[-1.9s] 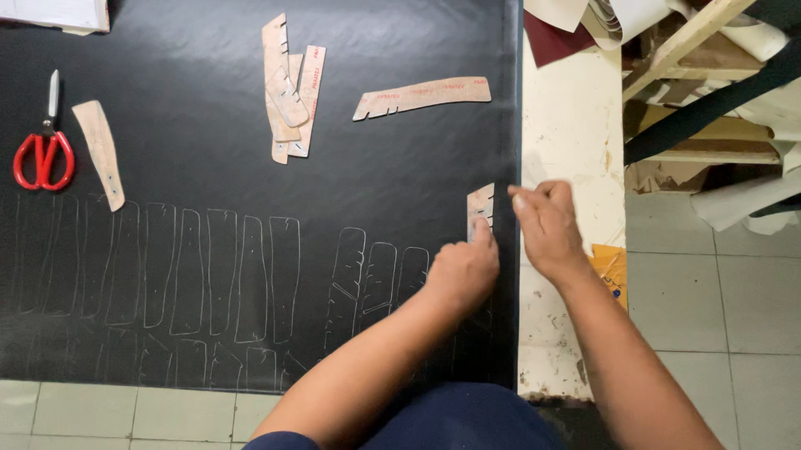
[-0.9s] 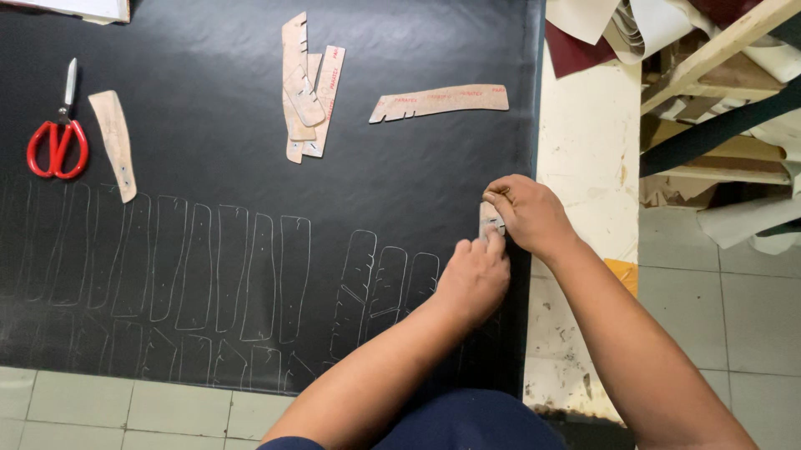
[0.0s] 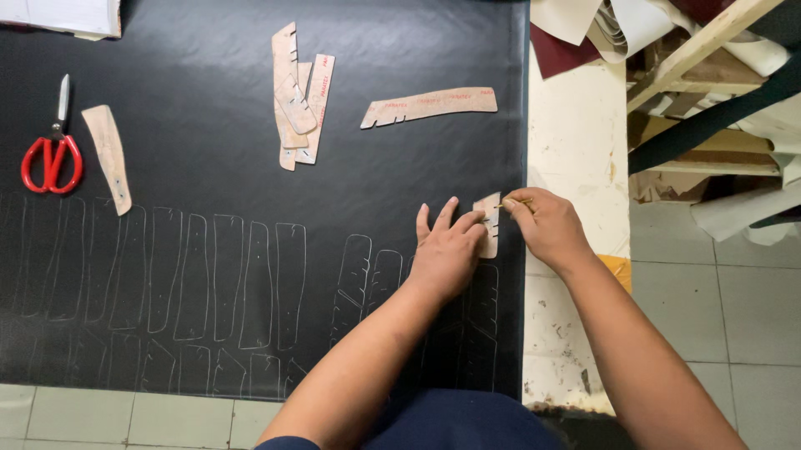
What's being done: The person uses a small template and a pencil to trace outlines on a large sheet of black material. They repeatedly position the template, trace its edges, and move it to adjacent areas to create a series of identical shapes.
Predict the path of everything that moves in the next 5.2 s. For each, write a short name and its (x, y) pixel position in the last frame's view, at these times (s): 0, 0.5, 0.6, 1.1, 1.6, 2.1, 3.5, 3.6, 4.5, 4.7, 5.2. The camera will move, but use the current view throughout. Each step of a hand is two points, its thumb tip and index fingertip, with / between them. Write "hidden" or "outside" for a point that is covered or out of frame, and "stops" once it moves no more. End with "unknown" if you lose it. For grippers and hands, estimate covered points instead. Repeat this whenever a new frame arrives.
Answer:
small notched cardboard template: (488, 225) (488, 224) (487, 225) (487, 225) (487, 223) (484, 214) (486, 226) (481, 223) (479, 165) (481, 168) (490, 166)
thin yellow pencil: (507, 204) (511, 222) (511, 225) (516, 241) (488, 254) hidden (522, 223) (508, 224) (520, 186) (514, 192) (516, 195)
left hand: (473, 249)/(483, 233) (473, 248)/(479, 239) (471, 248)/(478, 239) (476, 245)/(475, 242) (474, 247)/(477, 243) (494, 254)/(482, 264) (472, 252)/(475, 227) (471, 255)/(473, 222) (467, 182)/(467, 174) (464, 191)/(466, 168) (478, 193)/(477, 168)
right hand: (510, 202)/(510, 199) (507, 225)/(506, 220) (510, 225)/(510, 220) (512, 241)/(511, 236) (486, 256)/(485, 252) (483, 230)/(484, 228) (506, 229)/(500, 223) (494, 232)/(488, 225) (506, 194)/(507, 174) (502, 204)/(501, 182) (505, 207)/(504, 182)

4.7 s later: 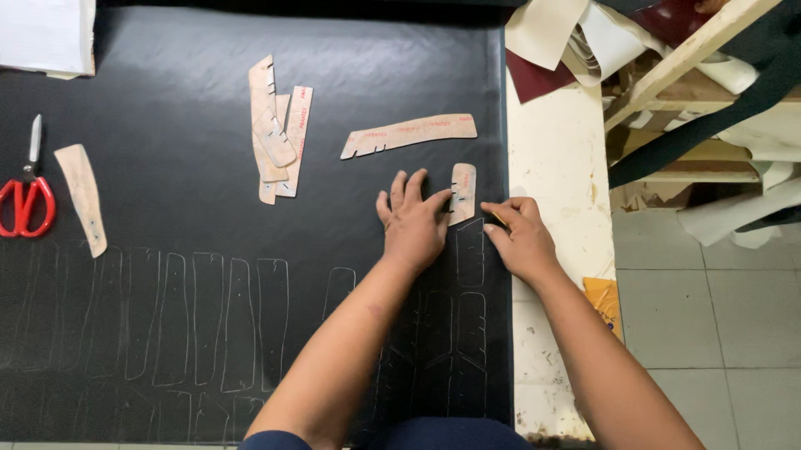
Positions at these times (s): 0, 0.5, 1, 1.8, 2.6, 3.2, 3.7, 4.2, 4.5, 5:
thin yellow pencil: (498, 216) (500, 220) (501, 221) (497, 180) (472, 185) (476, 165) (474, 148) (492, 202) (484, 214) (486, 191)
left hand: (447, 218)/(449, 195) (461, 219)/(460, 194) (462, 221)/(462, 196) (486, 241)/(472, 209) (488, 242)/(468, 204) (480, 234)/(477, 230) (467, 224)/(474, 221) (455, 220)/(469, 212) (453, 215)/(465, 211) (456, 213)/(461, 199)
right hand: (487, 229)/(485, 206) (489, 232)/(487, 206) (488, 235)/(487, 209) (493, 188)/(493, 187) (468, 187)/(469, 190) (469, 162)/(474, 164) (471, 141)/(476, 143) (496, 198)/(500, 197) (485, 212)/(486, 209) (493, 188)/(493, 187)

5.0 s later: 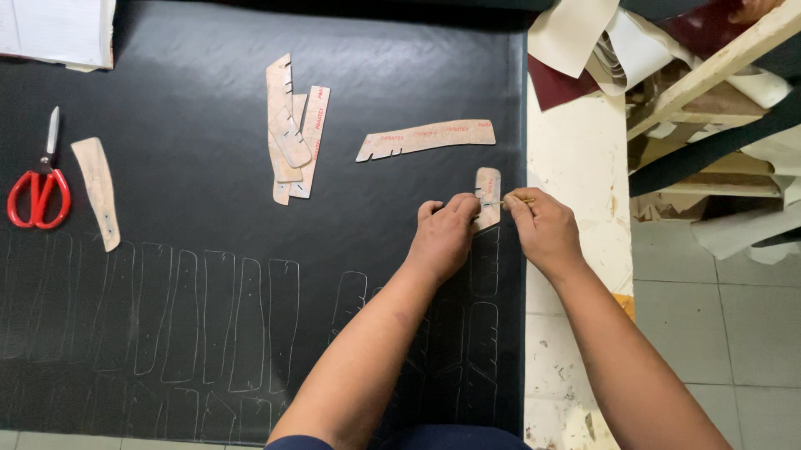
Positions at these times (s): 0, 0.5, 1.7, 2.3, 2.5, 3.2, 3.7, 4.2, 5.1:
small notched cardboard template: (488, 199) (488, 198) (427, 184) (426, 184) (422, 191) (411, 209) stops
thin yellow pencil: (503, 201) (504, 199) (518, 245) (527, 284) (516, 342) (503, 390) (503, 407) (483, 415) (460, 393)
left hand: (471, 223)/(477, 209) (469, 225)/(479, 210) (435, 244)/(434, 210) (433, 245)/(432, 211) unknown
right hand: (511, 199)/(510, 198) (500, 199)/(503, 197) (508, 238)/(500, 236) (512, 276)/(502, 274) (503, 337)/(494, 328) (491, 386)/(485, 376) (492, 403)/(486, 388) (474, 411)/(467, 395) (451, 389)/(446, 375)

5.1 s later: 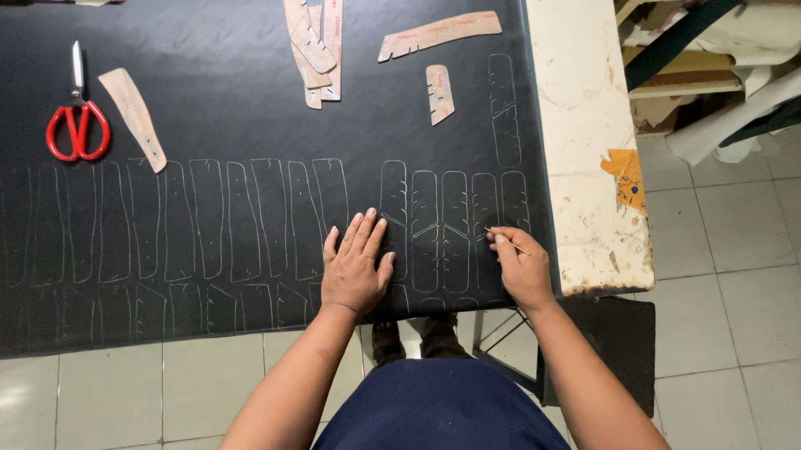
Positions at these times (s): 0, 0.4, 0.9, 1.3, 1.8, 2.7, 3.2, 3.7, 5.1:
thin yellow pencil: (507, 241) (485, 241) (483, 247) (479, 251) (447, 235) (422, 237) (410, 236) (417, 229) (570, 365)
large black material sheet: (304, 143) (304, 143) (304, 143) (304, 143) (304, 143) (304, 143) (304, 143) (304, 143) (319, 212)
right hand: (499, 238)/(492, 231) (478, 239)/(470, 231) (473, 242)/(465, 239) (469, 247)/(460, 243) (439, 233)/(431, 225) (415, 237)/(408, 229) (407, 235)/(399, 231) (414, 224)/(405, 221) (544, 370)/(545, 371)

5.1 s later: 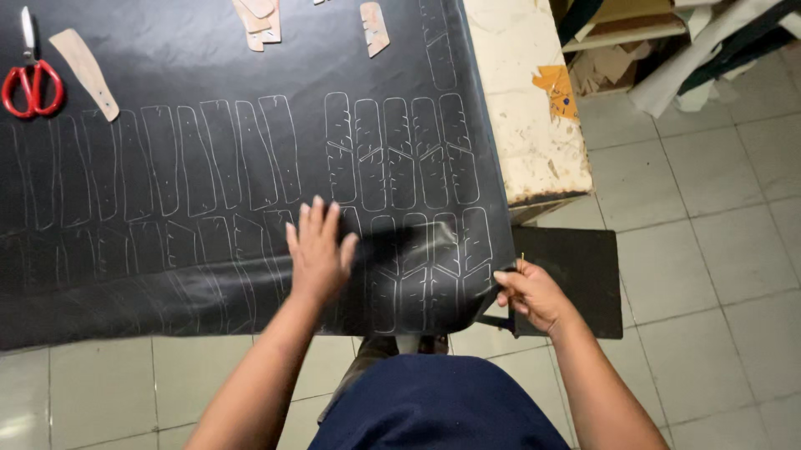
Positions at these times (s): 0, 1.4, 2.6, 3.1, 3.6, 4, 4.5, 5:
thin yellow pencil: (521, 264) hidden hidden (402, 112) (390, 113) (361, 119) (342, 126) (333, 132)
large black material sheet: (269, 138) (214, 78) (219, 83) stops
left hand: (352, 235)/(334, 205) (250, 196)/(265, 207) (255, 200)/(266, 217) (257, 201)/(271, 208) (256, 197)/(273, 205) stops
right hand: (498, 271)/(499, 273) (419, 99)/(430, 99) (414, 112)/(407, 112) (384, 113)/(376, 114) (382, 114)/(374, 118) (357, 122)/(350, 123) (334, 128)/(327, 130) (324, 131)/(319, 135)

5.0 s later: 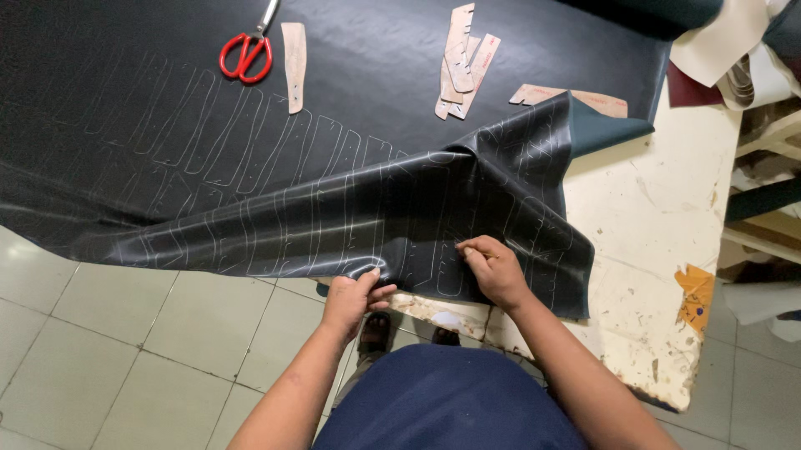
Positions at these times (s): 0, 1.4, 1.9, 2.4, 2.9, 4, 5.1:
thin yellow pencil: (473, 250) (509, 238) (551, 258) (539, 253) (582, 263) (612, 285) (570, 379)
left hand: (377, 267)/(386, 282) (377, 264)/(382, 284) (375, 266)/(385, 280) (374, 267)/(382, 281) (373, 268)/(377, 283) (351, 311)/(360, 324) (336, 329)/(342, 327)
right hand: (467, 247)/(458, 244) (499, 237)/(493, 232) (538, 249)/(529, 241) (533, 246)/(524, 242) (568, 248)/(558, 242) (618, 271)/(591, 268) (541, 378)/(561, 390)

